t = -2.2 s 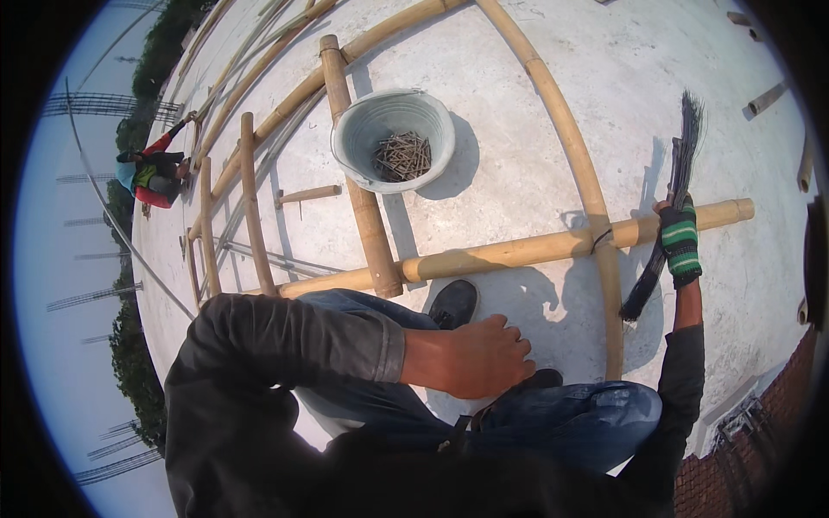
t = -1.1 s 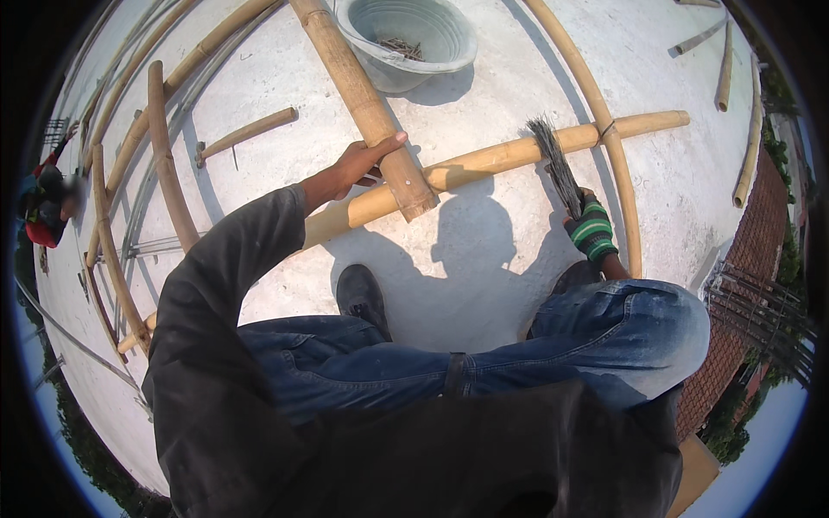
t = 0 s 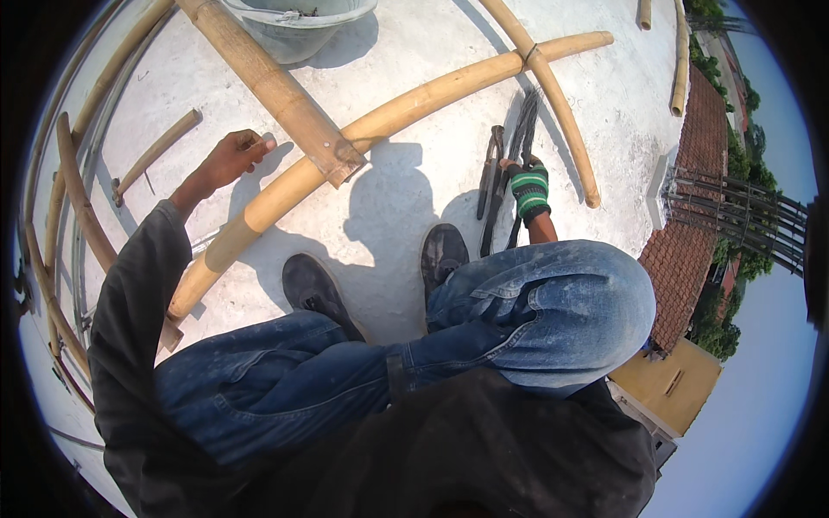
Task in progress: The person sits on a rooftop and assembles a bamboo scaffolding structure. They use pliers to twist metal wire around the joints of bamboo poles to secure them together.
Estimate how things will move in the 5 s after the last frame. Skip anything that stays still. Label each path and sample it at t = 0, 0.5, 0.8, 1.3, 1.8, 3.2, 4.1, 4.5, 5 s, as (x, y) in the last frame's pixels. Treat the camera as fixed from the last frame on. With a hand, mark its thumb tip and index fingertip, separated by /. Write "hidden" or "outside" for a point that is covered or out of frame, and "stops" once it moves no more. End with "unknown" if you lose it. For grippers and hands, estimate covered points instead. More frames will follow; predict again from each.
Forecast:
bundle of black tie wire: (516, 155) (433, 143) (433, 143) (428, 145) (427, 145) (432, 147) (511, 160) (544, 184) (646, 212)
thin strands of tie wire: hidden hidden hidden hidden hidden hidden (420, 185) (361, 85) (400, 65)
left hand: (275, 142)/(263, 154) (254, 135)/(240, 130) (252, 139)/(242, 131) (246, 149)/(239, 136) (241, 155)/(233, 141) (388, 193)/(389, 217) (400, 183)/(388, 220) (283, 74)/(262, 113) (364, 34)/(322, 81)
right hand: (501, 157)/(520, 155) (439, 179)/(440, 169) (387, 218)/(390, 201) (385, 219)/(398, 201) (389, 211)/(396, 201) (449, 150)/(447, 171) (576, 162)/(558, 154) (569, 205)/(559, 208) (394, 106)/(409, 33)

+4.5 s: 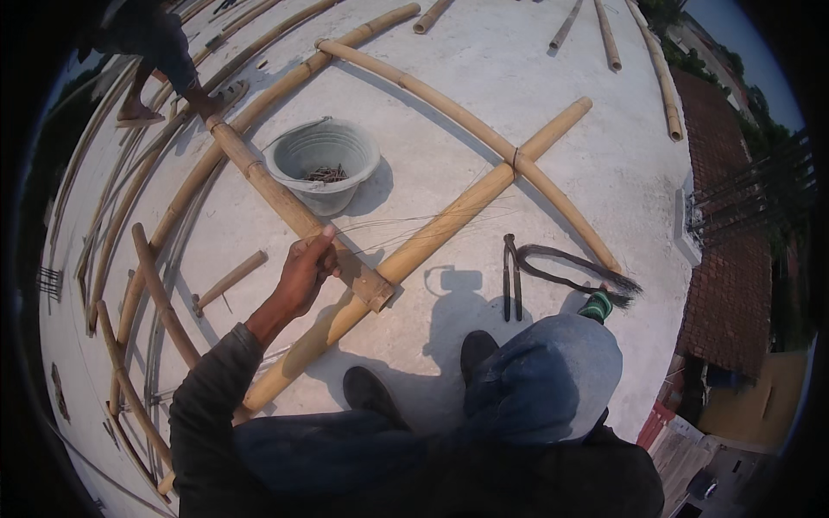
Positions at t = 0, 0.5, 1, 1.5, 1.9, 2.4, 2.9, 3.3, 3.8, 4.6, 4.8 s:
thin strands of tie wire: (389, 231) (406, 215) (404, 236) (386, 251) (399, 256) (418, 271) (419, 279) (425, 283) (382, 239) (300, 276) (323, 355)
left hand: (330, 228)/(320, 258) (375, 198)/(357, 236) (355, 240)/(332, 268) (373, 244)/(336, 240) (414, 225)/(401, 221) (446, 240)/(447, 242) (451, 229)/(452, 232) (455, 246)/(460, 248) (401, 160)/(402, 181) (146, 197)/(150, 203) (259, 180)/(264, 189)
right hand: (604, 280)/(598, 286) (410, 246)/(411, 184) (427, 241)/(423, 233) (407, 274)/(408, 262) (389, 306)/(389, 292) (379, 325)/(378, 317) (370, 352)/(372, 343) (378, 356)/(375, 347) (394, 368)/(404, 293) (402, 285)/(407, 270) (377, 335)/(385, 320)

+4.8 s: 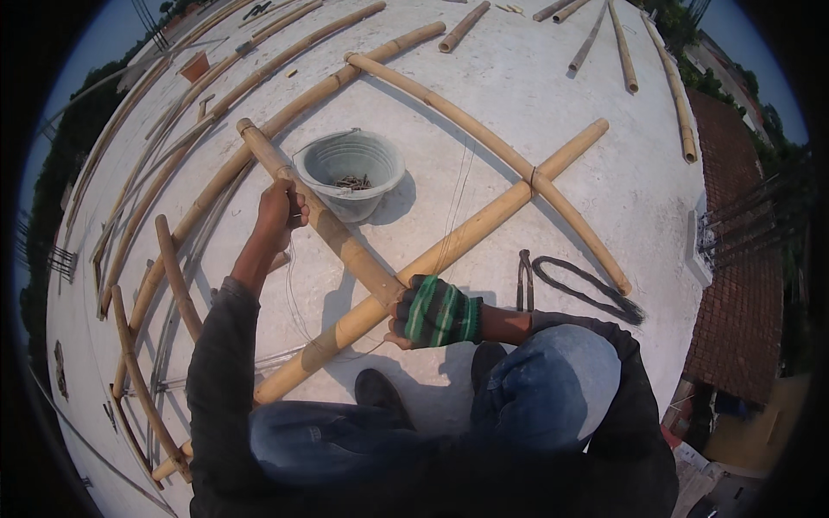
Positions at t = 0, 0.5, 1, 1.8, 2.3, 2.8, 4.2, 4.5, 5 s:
thin strands of tie wire: (339, 352) (374, 310) (408, 261) (424, 270) (420, 277) (429, 273) (423, 203) (400, 210) (425, 202)
left hand: (289, 183)/(293, 192) (418, 204)/(429, 218) (410, 218)/(413, 232) (431, 247)/(431, 263) (429, 248)/(432, 265) (437, 254)/(443, 273) (393, 248)/(384, 253) (365, 258)/(357, 273) (395, 254)/(376, 272)
right hand: (393, 337)/(402, 323) (386, 367)/(398, 352) (441, 231)/(435, 231) (464, 220)/(454, 229) (452, 233)/(441, 240) (446, 245)/(431, 251) (457, 191)/(462, 186) (437, 196)/(447, 197) (457, 189)/(456, 178)

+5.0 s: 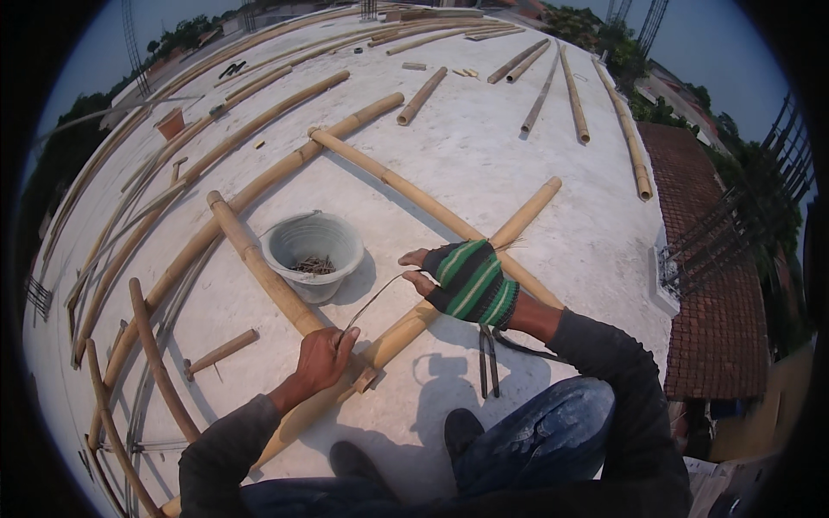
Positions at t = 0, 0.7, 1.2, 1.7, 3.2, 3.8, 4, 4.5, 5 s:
thin strands of tie wire: (381, 287) (364, 318) (358, 310) (374, 294) (370, 296) (373, 305) (373, 304) (380, 286) (378, 280)
left hand: (357, 335)/(340, 352) (339, 347)/(329, 355) (335, 340)/(322, 356) (336, 341)/(331, 336) (330, 341)/(330, 333) (334, 347)/(331, 347) (333, 347)/(328, 349) (328, 365)/(312, 359) (343, 403)/(327, 380)
right hand: (408, 277)/(407, 266) (398, 303)/(391, 295) (391, 292)/(389, 286) (409, 271)/(413, 267) (407, 268)/(412, 265) (409, 274)/(412, 271) (407, 281)/(411, 278) (413, 271)/(416, 268) (423, 263)/(421, 261)

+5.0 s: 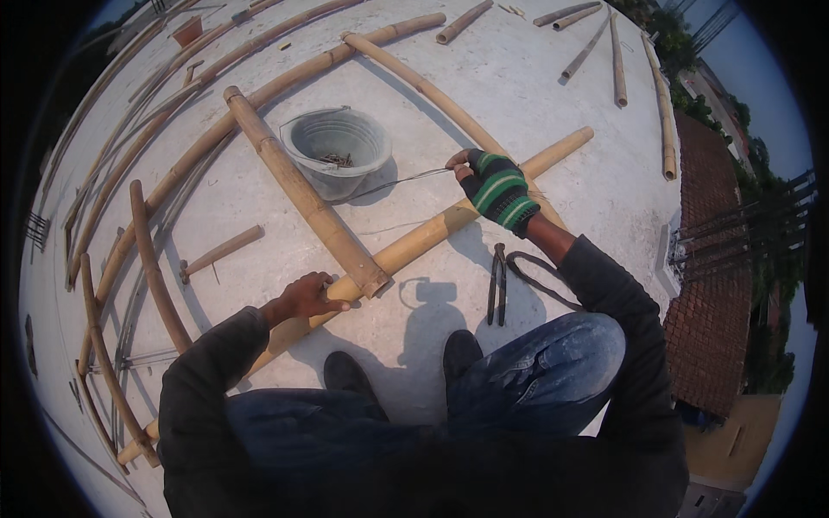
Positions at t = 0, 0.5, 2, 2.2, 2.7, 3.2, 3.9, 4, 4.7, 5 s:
thin strands of tie wire: (408, 179) (433, 201) (362, 306) (344, 299) (355, 283) (352, 261) (360, 260) (361, 258) stops
left hand: (346, 310)/(329, 286) (345, 325)/(336, 288) (353, 327)/(355, 323) (350, 301)/(351, 296) (353, 283)/(351, 284) (354, 271)/(350, 276) (356, 269)/(354, 265) (357, 268)/(354, 264) (361, 269)/(358, 261) (368, 274)/(360, 262)
right hand: (459, 168)/(455, 167) (478, 176)/(473, 177) (387, 243)/(385, 240) (393, 235)/(395, 231) (372, 246)/(380, 247) (375, 258)/(382, 254) (377, 263)/(379, 255) (374, 264)/(380, 257) (388, 278)/(380, 264) (382, 281)/(376, 267)

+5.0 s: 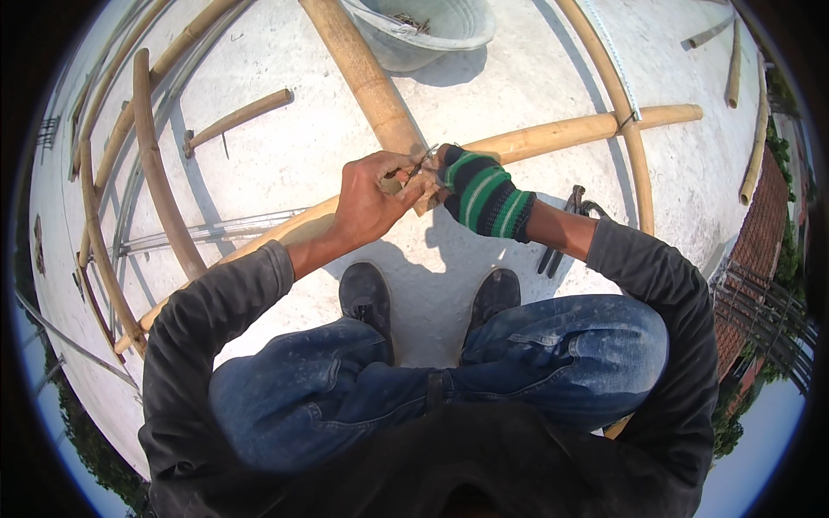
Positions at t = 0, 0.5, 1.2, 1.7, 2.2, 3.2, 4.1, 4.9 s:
metal pliers: (558, 240) (558, 240) (558, 240) (558, 240) (566, 228) (460, 147) (483, 161) (470, 150)
thin strands of tie wire: (425, 154) (418, 158) (414, 165) (414, 170) (418, 170) (432, 170) stops
left hand: (424, 181)/(416, 163) (416, 167)/(411, 159) (407, 158)/(413, 151) (413, 156)/(427, 142) (378, 175)/(362, 176) (419, 205)/(398, 173) (423, 198)/(403, 167) (424, 199)/(406, 165)
right hand: (438, 192)/(435, 171) (425, 165)/(432, 145) (432, 157)/(434, 151) (439, 181)/(441, 160) (554, 241)/(577, 223) (547, 141)/(511, 134) (527, 203)/(541, 167) (526, 156)/(534, 134)

